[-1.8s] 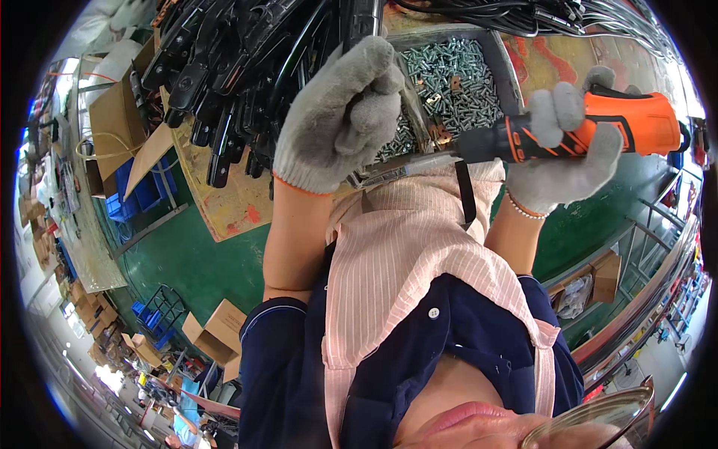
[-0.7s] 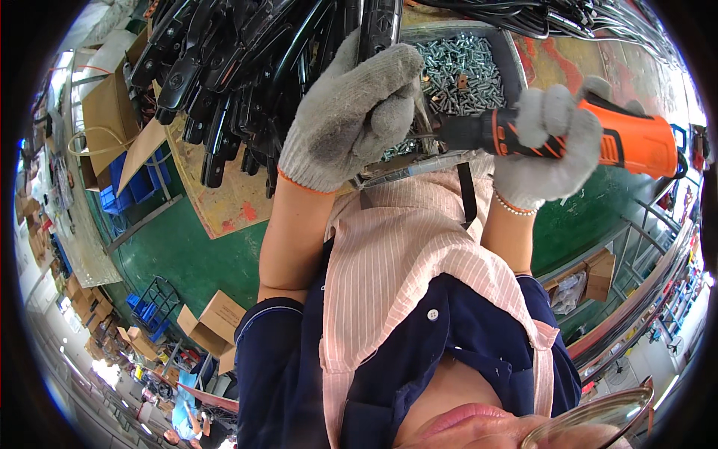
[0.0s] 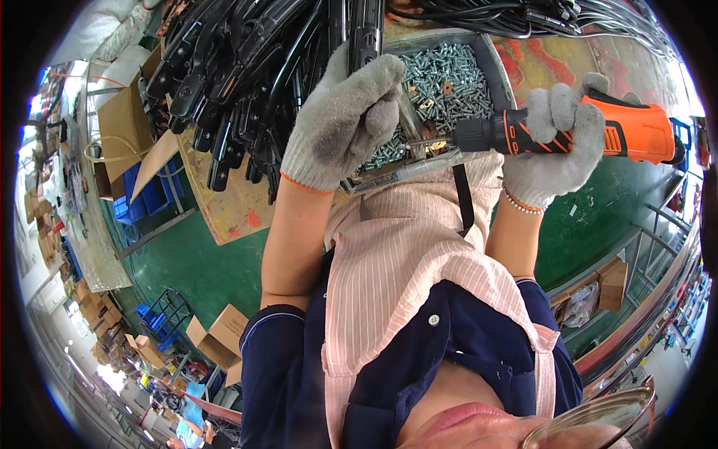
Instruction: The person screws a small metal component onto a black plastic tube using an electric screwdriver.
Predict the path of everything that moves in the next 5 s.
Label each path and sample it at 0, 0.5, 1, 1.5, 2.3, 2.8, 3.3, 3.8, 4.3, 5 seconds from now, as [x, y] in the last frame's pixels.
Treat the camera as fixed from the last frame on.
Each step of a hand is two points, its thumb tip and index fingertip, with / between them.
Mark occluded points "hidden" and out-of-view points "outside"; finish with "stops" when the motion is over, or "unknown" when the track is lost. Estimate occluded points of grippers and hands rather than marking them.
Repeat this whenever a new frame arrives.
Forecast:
orange and black electric screwdriver: [578, 129] [651, 194] [632, 177] [626, 166] [623, 161] [617, 154] [617, 150] [599, 133] [621, 140] [609, 129]
black plastic electrode holder with cable: [366, 39] [423, 47] [431, 49] [434, 47] [434, 42] [429, 57] stops
left hand: [390, 50]/[402, 78] [377, 46]/[441, 76] [384, 55]/[439, 59] [394, 56]/[436, 56] [399, 60]/[438, 68] [459, 91]/[459, 91] [460, 102]/[436, 82] [469, 104]/[437, 85] [469, 111]/[430, 79] [466, 111]/[430, 76]
right hand: [590, 111]/[593, 79] [679, 214]/[698, 183] [655, 182]/[671, 149] [642, 161]/[662, 130] [630, 142]/[659, 117] [616, 130]/[635, 119] [604, 111]/[641, 120] [579, 93]/[620, 101] [629, 118]/[646, 118] [619, 108]/[631, 96]

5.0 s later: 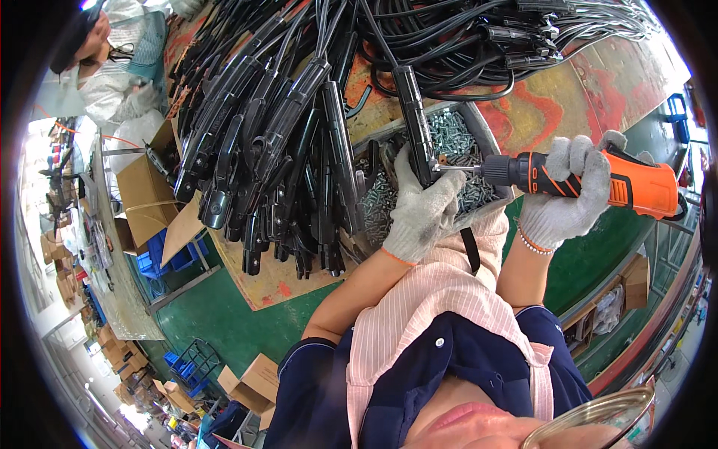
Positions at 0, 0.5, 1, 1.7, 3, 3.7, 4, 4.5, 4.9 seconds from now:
orange and black electric screwdriver: [589, 178] [588, 167] [575, 154] [618, 196] [516, 142] [460, 134] [453, 141] stops
black plastic electrode holder with cable: [416, 129] [418, 130] [426, 134] [418, 125] [399, 128] [211, 113] stops
black plastic electrode holder with cable: hidden hidden hidden hidden hidden hidden hidden [206, 83] [192, 89]
left hand: [460, 177]/[424, 144] [458, 176]/[422, 144] [461, 181]/[425, 150] [458, 170]/[432, 146] [438, 173]/[401, 148] [191, 169]/[184, 134] [161, 149]/[154, 141] [192, 79]/[191, 82] [193, 85]/[187, 90]
right hand: [597, 158]/[610, 135] [582, 141]/[603, 103] [560, 136]/[590, 87] [633, 186]/[644, 146] [507, 140]/[514, 115] [451, 149]/[474, 76] [461, 146]/[467, 99] [635, 84]/[648, 69] [495, 14]/outside

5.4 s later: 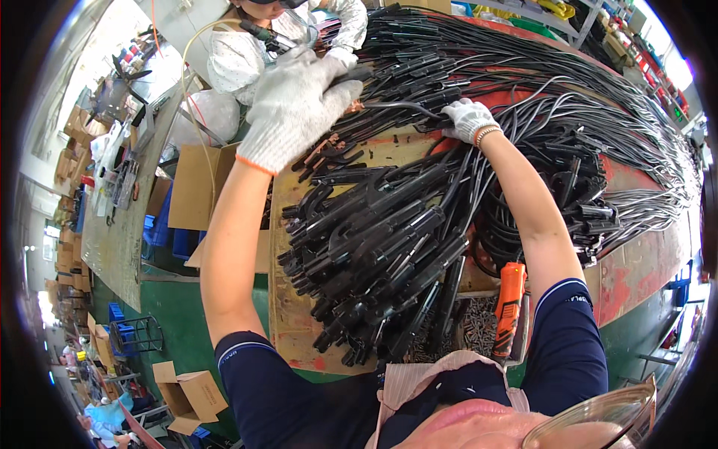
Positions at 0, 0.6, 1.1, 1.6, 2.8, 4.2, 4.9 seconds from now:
orange and black electric screwdriver: [508, 311] [508, 311] [508, 311] [508, 311] [508, 311] [497, 305] [538, 356]
black plastic electrode holder with cable: [337, 95] [363, 138] [386, 160] [421, 152] [470, 245] [468, 273] [461, 298]
left hand: [354, 87]/[336, 74] [370, 148]/[352, 132] [386, 178]/[368, 168] [423, 174]/[411, 151] [498, 260]/[484, 230] [470, 298]/[469, 304] [481, 304]/[477, 297]
right hand: [447, 133]/[446, 110] [392, 178]/[378, 141] [422, 196]/[407, 153] [429, 217]/[434, 176] [499, 191]/[497, 201] [498, 326]/[518, 301] [566, 361]/[571, 321]

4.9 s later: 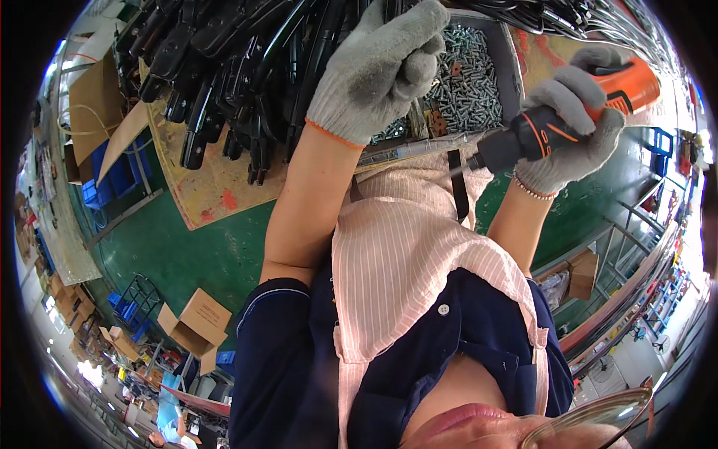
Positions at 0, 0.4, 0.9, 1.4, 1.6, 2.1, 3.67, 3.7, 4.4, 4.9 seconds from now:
orange and black electric screwdriver: [572, 114] [578, 139] [565, 136] [592, 157] [585, 153] [612, 154] [636, 124] [636, 122] [646, 165] [614, 150]
black plastic electrode holder with cable: [402, 9] [418, 19] [424, 21] [421, 20] [419, 21] [422, 13] [428, 5] [432, 5] outside outside
left hand: [442, 9]/[433, 9] [478, 26]/outside [469, 37]/outside [467, 54]/outside [467, 59]/outside [464, 75]/outside [461, 87]/[415, 1] [461, 86]/[415, 2] [459, 53]/outside [449, 53]/[449, 4]
right hand: [628, 123]/[613, 53] [579, 128]/[588, 72] [552, 124]/[566, 73] [620, 153]/[633, 104] [616, 147]/[626, 97] [658, 159]/[664, 136] unknown

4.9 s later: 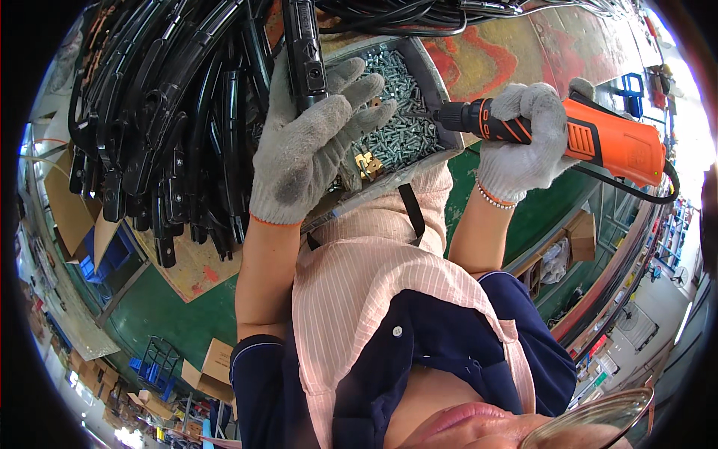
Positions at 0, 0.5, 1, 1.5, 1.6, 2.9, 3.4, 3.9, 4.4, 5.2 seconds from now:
orange and black electric screwdriver: [561, 129] [562, 128] [577, 125] [528, 51] [515, 43] [591, 31] [582, 1] outside hidden [435, 52]
black plastic electrode holder with cable: [306, 56] [304, 54] [305, 55] [314, 45] [311, 46] [321, 45] [324, 46] [334, 48] [331, 42] [87, 50]
left hand: [339, 107]/[329, 51] [343, 106]/[330, 52] [347, 114]/[321, 50] [358, 122]/[318, 43] [354, 125]/[315, 44] [361, 125]/[312, 49] [365, 124]/[311, 49] [375, 127]/[318, 52] [370, 118]/[317, 45] [77, 83]/[79, 51]
right hand: [547, 104]/[573, 86] [543, 103]/[578, 86] [585, 104]/[590, 97] [564, 32]/[558, 34] [550, 21]/[546, 32] [619, 46]/[610, 44] [625, 33]/[618, 17] unknown

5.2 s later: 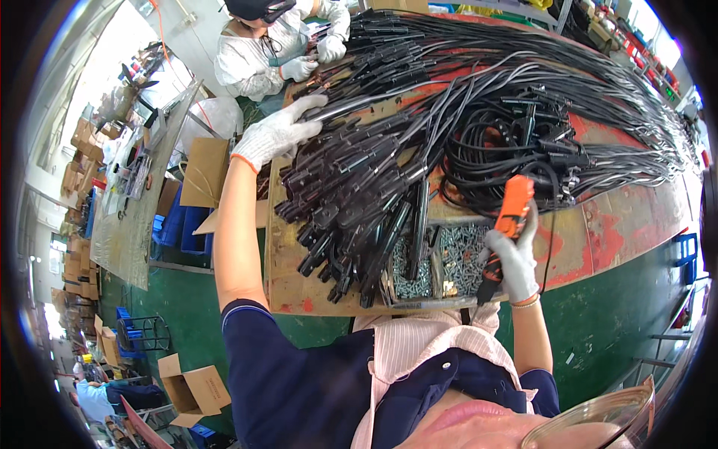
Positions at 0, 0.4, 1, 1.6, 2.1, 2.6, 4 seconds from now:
orange and black electric screwdriver: [506, 233] [479, 241] stops
black plastic electrode holder with cable: [331, 111] [323, 131] [325, 135] [333, 132] [333, 132] hidden hidden
black plastic electrode holder with cable: hidden hidden hidden [331, 118] [329, 49] [451, 45] [440, 162]
left hand: [325, 130]/[324, 104] [314, 133]/[310, 130] [307, 140]/[304, 138] [323, 133]/[326, 125] [330, 55]/[327, 44] [442, 58]/[445, 43] [444, 153]/[436, 121]
right hand: [497, 237]/[526, 204] [485, 256]/[506, 218] [498, 258]/[510, 229] [511, 254]/[514, 233] [505, 249]/[511, 229] [517, 94]/[503, 94] [479, 103]/[473, 116]

